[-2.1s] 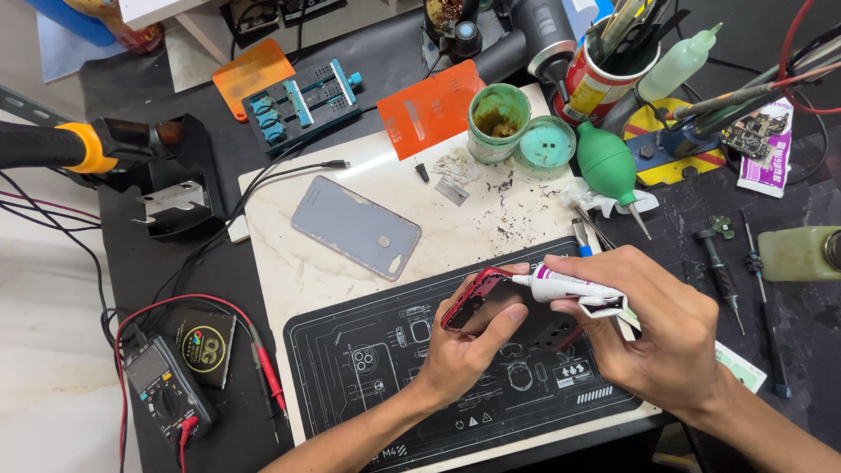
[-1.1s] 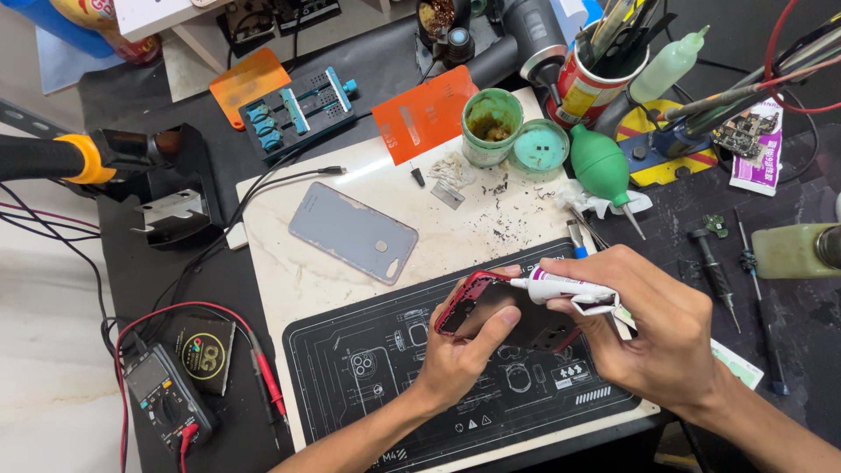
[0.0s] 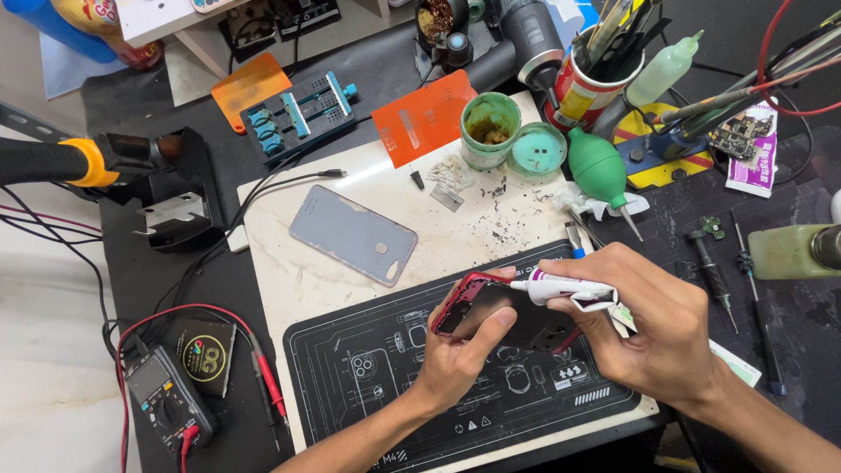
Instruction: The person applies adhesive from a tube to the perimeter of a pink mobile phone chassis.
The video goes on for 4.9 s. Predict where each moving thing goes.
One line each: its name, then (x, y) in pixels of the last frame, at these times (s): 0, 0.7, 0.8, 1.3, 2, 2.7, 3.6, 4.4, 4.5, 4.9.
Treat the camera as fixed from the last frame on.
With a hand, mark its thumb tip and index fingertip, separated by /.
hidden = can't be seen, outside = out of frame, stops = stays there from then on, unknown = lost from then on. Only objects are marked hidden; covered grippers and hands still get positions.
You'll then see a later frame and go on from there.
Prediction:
pink phone chassis: (506, 313) (503, 309) (503, 309) (503, 309) (501, 308) (500, 306) (497, 304) (498, 304) (499, 302) (479, 304)
white and purple adhesive tube: (570, 290) (570, 288) (570, 288) (570, 290) (567, 289) (567, 288) (569, 281) (573, 283) (577, 273) (572, 256)
left hand: (509, 316)/(509, 276) (504, 312)/(505, 274) (505, 312)/(505, 273) (503, 311)/(505, 275) (499, 308)/(500, 270) (498, 306)/(497, 271) (493, 303)/(492, 267) (491, 303)/(489, 267) (489, 299)/(487, 263) (459, 296)/(461, 254)
right hand: (555, 298)/(553, 262) (556, 298)/(553, 259) (556, 298)/(552, 260) (556, 296)/(552, 261) (553, 298)/(550, 260) (552, 297)/(549, 259) (555, 293)/(553, 257) (561, 290)/(557, 257) (563, 284)/(561, 254) (559, 273)/(547, 246)

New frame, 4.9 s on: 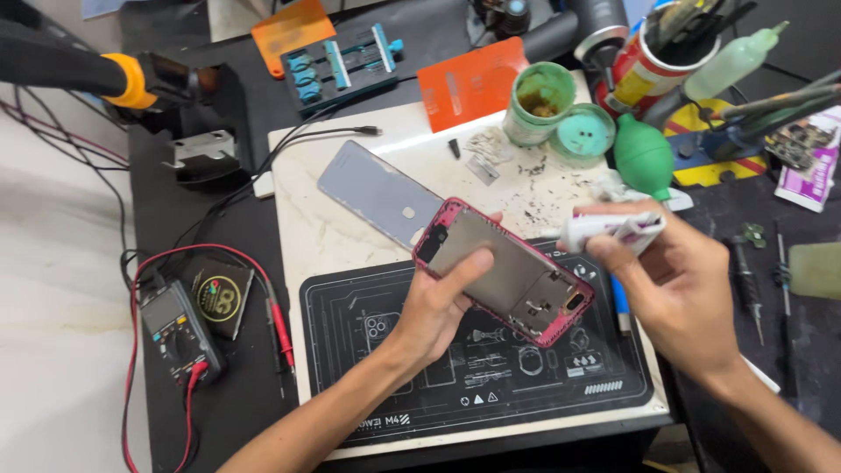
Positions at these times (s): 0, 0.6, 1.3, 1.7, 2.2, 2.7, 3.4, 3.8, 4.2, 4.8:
pink phone chassis: (502, 271) (489, 280) (487, 283) stops
white and purple adhesive tube: (610, 230) (568, 268) (564, 271) (568, 270) (569, 270) stops
left hand: (484, 259)/(489, 219) (496, 282)/(502, 254) (492, 287)/(500, 263) (492, 286)/(498, 259) (491, 285)/(497, 257) (490, 288)/(495, 261) (488, 286)/(494, 262) (485, 288)/(489, 264) stops
right hand: (594, 246)/(583, 217) (553, 276)/(557, 239) (551, 278)/(550, 243) (555, 276)/(553, 242) (557, 277)/(557, 241) (562, 280)/(557, 242) stops

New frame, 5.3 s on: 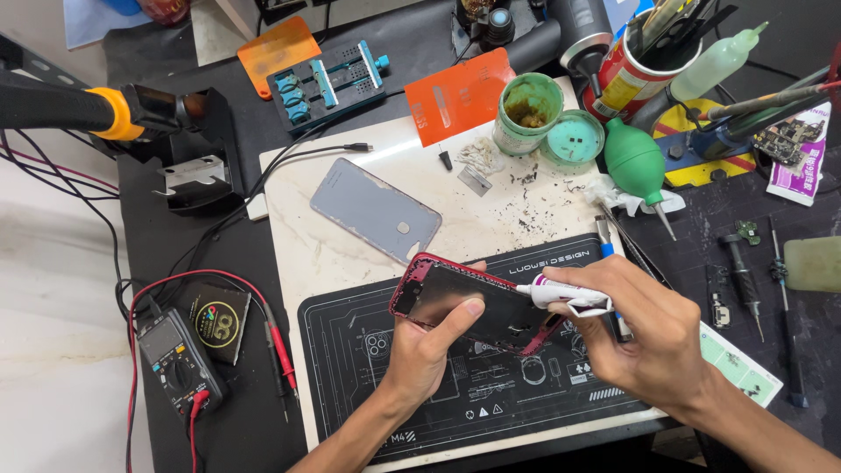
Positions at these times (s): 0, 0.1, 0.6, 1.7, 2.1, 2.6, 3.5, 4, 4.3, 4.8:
pink phone chassis: (474, 304) (475, 304) (471, 302) (467, 300) (466, 299) (464, 299) (462, 296) stops
left hand: (476, 307)/(478, 284) (475, 307)/(476, 284) (471, 304)/(471, 279) (467, 303)/(466, 276) (465, 303)/(462, 273) (463, 302)/(460, 275) (456, 298)/(455, 271) (453, 297)/(450, 265) (452, 297)/(451, 268) (450, 294)/(447, 262)
right hand: (560, 306)/(555, 267) (561, 305)/(555, 266) (563, 304)/(557, 267) (564, 304)/(560, 265) (568, 302)/(562, 267) (566, 303)/(564, 268) (570, 303)/(563, 265) (572, 298)/(567, 260) (572, 299)/(568, 260) (583, 302)/(569, 263)

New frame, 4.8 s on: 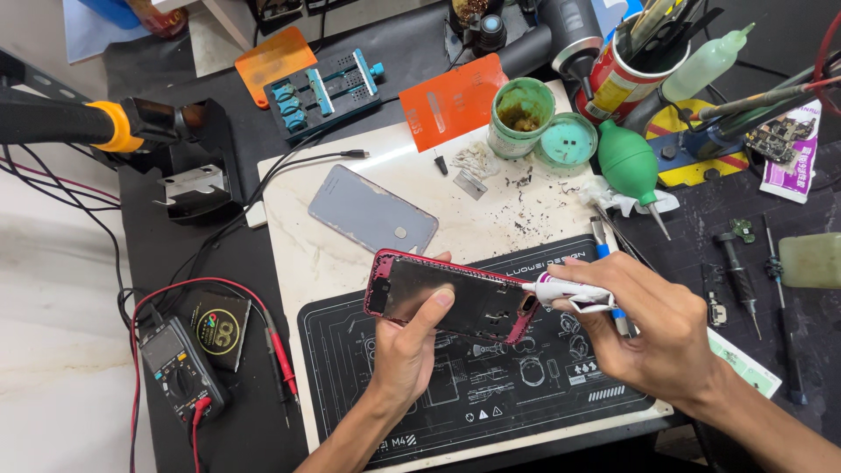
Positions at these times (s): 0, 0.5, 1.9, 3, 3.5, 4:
white and purple adhesive tube: (573, 292) (576, 289) (576, 290) (576, 289) (593, 281) (621, 216)
left hand: (445, 298)/(442, 266) (442, 297)/(438, 264) (434, 293)/(431, 257) (429, 289)/(424, 251) (427, 286)/(423, 248) (435, 281)/(429, 254)
right hand: (576, 303)/(560, 265) (576, 301)/(564, 262) (576, 299)/(564, 260) (576, 298)/(565, 260) (577, 290)/(576, 254) (626, 226)/(596, 211)

